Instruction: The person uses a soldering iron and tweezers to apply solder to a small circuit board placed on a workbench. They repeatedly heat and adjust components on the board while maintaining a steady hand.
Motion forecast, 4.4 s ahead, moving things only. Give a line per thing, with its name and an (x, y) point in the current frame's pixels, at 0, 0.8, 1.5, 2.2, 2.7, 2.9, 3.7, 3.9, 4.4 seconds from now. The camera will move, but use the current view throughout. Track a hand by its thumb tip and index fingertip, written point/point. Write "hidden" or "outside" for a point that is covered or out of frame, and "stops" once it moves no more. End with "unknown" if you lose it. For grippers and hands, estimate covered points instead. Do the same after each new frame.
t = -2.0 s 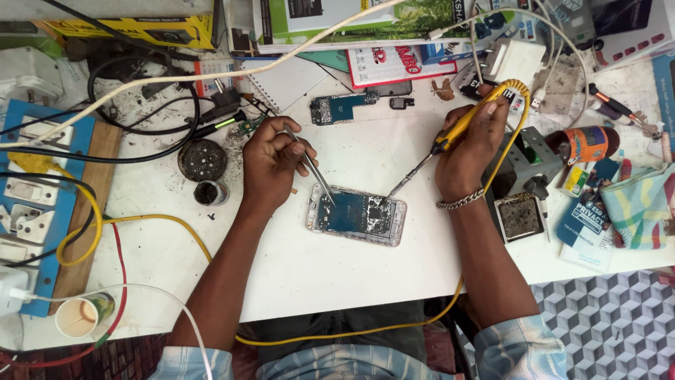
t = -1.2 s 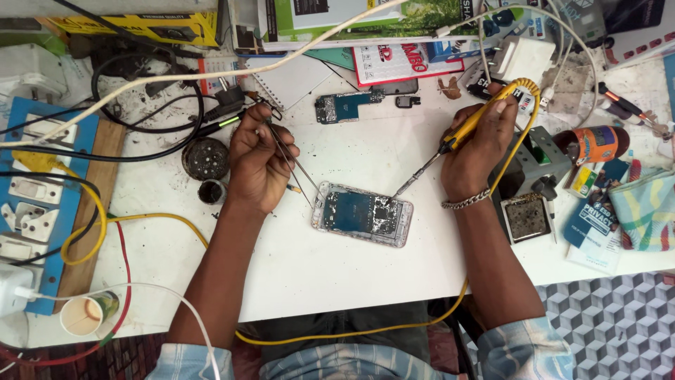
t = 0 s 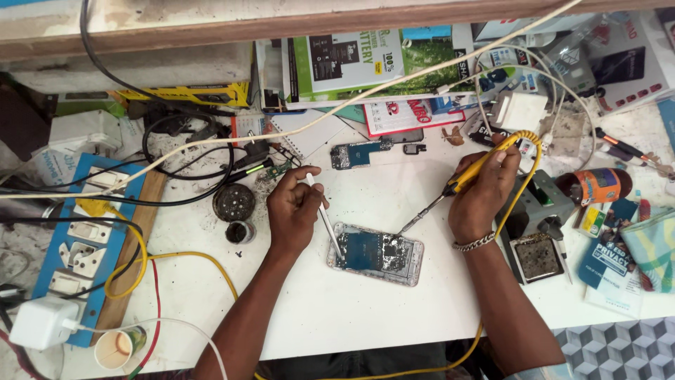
metal tweezers: (325, 217) (310, 215) (300, 214) (333, 215) (333, 214) (330, 207) (301, 191) (302, 192) (331, 215)
left hand: (321, 186)/(319, 172) (291, 179)/(292, 175) (284, 172)/(290, 170) (321, 183)/(321, 180) (325, 182)/(323, 179) (311, 174)/(310, 173) (281, 170)/(275, 148) (285, 173)/(280, 154) (325, 200)/(322, 191)
right hand: (502, 150)/(494, 138) (505, 151)/(495, 143) (508, 150)/(495, 142) (511, 149)/(498, 141) (509, 148)/(494, 140) (508, 149)/(494, 141) (516, 149)/(499, 142) (517, 150)/(501, 140) (510, 152)/(495, 142)

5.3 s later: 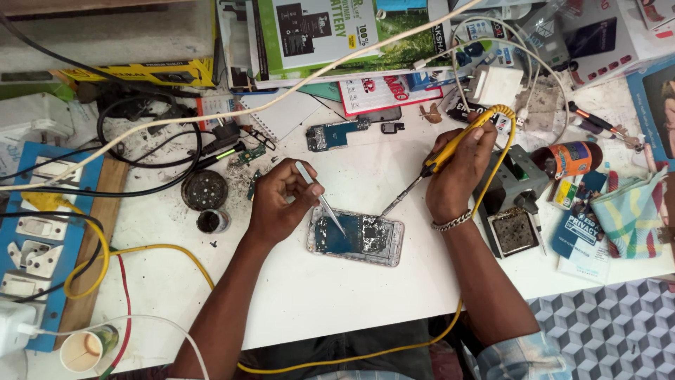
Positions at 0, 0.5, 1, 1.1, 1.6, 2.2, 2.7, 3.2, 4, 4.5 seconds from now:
metal tweezers: (321, 199) (323, 195) (280, 176) (274, 175) (264, 165) (276, 160) (273, 165) (298, 208) (308, 189) (311, 190)
left hand: (321, 187)/(314, 178) (312, 181)/(309, 173) (263, 158)/(260, 151) (262, 158)/(259, 150) (243, 150)/(252, 142) (260, 157)/(252, 122) (264, 162)/(251, 121) (283, 173)/(294, 156) (314, 187)/(302, 148) (317, 188)/(305, 155)

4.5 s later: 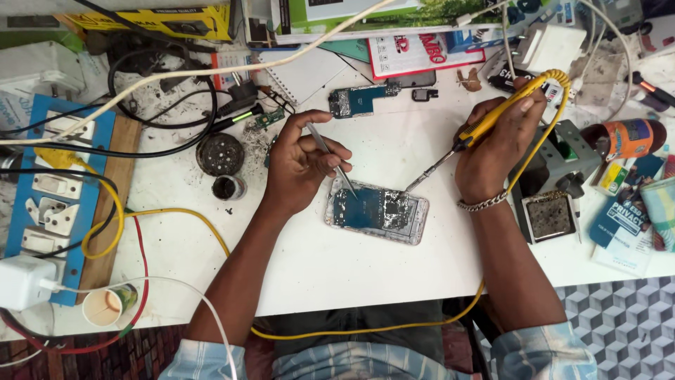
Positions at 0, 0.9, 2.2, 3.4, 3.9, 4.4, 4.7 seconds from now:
yellow soldering iron: (470, 137) (476, 140) (475, 136) (467, 137) (457, 137) stops
metal tweezers: (332, 160) (334, 166) (320, 151) (326, 149) (339, 165) stops
left hand: (340, 158)/(328, 121) (336, 158)/(321, 118) (309, 138)/(299, 102) (324, 162)/(315, 103) (343, 164)/(336, 121) stops
right hand: (533, 94)/(512, 86) (533, 108)/(513, 92) (529, 105)/(509, 91) (524, 103)/(505, 91) (516, 101)/(498, 89) (510, 101)/(493, 92) (508, 100)/(491, 93)

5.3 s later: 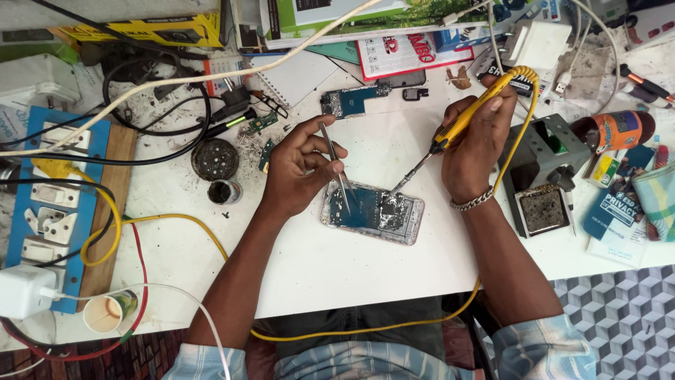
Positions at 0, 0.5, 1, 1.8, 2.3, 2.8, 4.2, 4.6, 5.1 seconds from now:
yellow soldering iron: (446, 138) (447, 138) (444, 141) (439, 144) (441, 145) (451, 143) (461, 137) (463, 133) (467, 130)
left hand: (342, 164)/(331, 119) (341, 163)/(330, 119) (343, 166)/(332, 121) (343, 166)/(332, 120) (343, 165)/(331, 120) (341, 164)/(330, 119) (329, 155)/(313, 115) (332, 157)/(318, 116) (333, 158)/(318, 118)
right hand: (501, 95)/(482, 85) (503, 98)/(483, 88) (497, 96)/(477, 89) (488, 97)/(469, 90) (491, 99)/(470, 87) (501, 95)/(481, 86) (520, 101)/(501, 83) (528, 98)/(508, 80) (540, 96)/(521, 79)

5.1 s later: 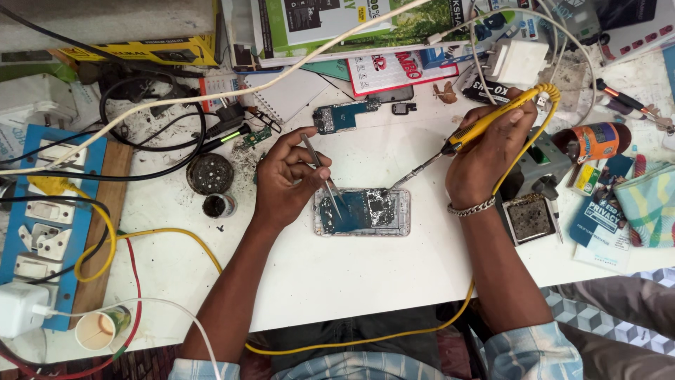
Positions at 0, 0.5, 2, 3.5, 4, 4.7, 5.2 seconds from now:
left hand: (329, 170)/(314, 132) (330, 169)/(314, 131) (314, 157)/(309, 143) (310, 148)/(312, 149) (309, 143)/(313, 145) (311, 147)/(313, 149) (312, 148)/(314, 150)
right hand: (523, 109)/(506, 93) (521, 111)/(506, 93) (496, 106)/(504, 94) (493, 108)/(481, 105) (497, 103)/(487, 98) (517, 105)/(497, 99) (511, 104)/(491, 100)

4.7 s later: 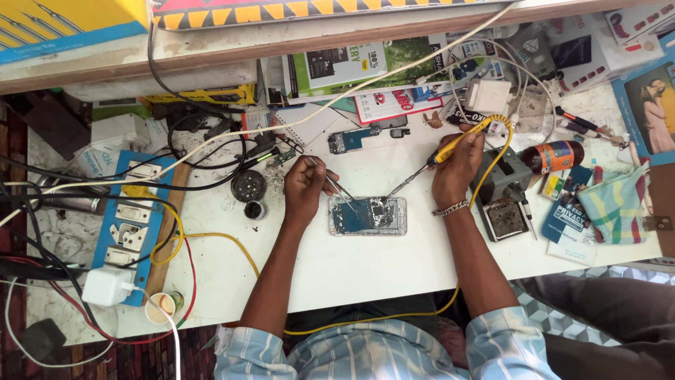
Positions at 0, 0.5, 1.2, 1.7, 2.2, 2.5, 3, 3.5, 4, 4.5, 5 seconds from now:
yellow soldering iron: (441, 156) (438, 156) (432, 160) (430, 158) (428, 160) (428, 159) (427, 158) (429, 157) stops
left hand: (322, 166)/(323, 168) (322, 166)/(324, 169) (323, 167)/(324, 170) (323, 167)/(323, 169) (324, 167)/(324, 170) (323, 167)/(324, 171) (322, 167)/(323, 171) (321, 169)/(323, 170) (321, 170)/(322, 171) (322, 170)/(323, 168) (326, 184)/(321, 162)
right hand: (474, 132)/(461, 128) (469, 132)/(457, 129) (461, 132)/(449, 132) (459, 133)/(447, 132) (457, 134)/(445, 132) (457, 134)/(446, 131) (459, 135)/(446, 132) (462, 137)/(448, 131) (462, 136)/(447, 131) (466, 136)/(451, 131) (467, 136)/(453, 132)

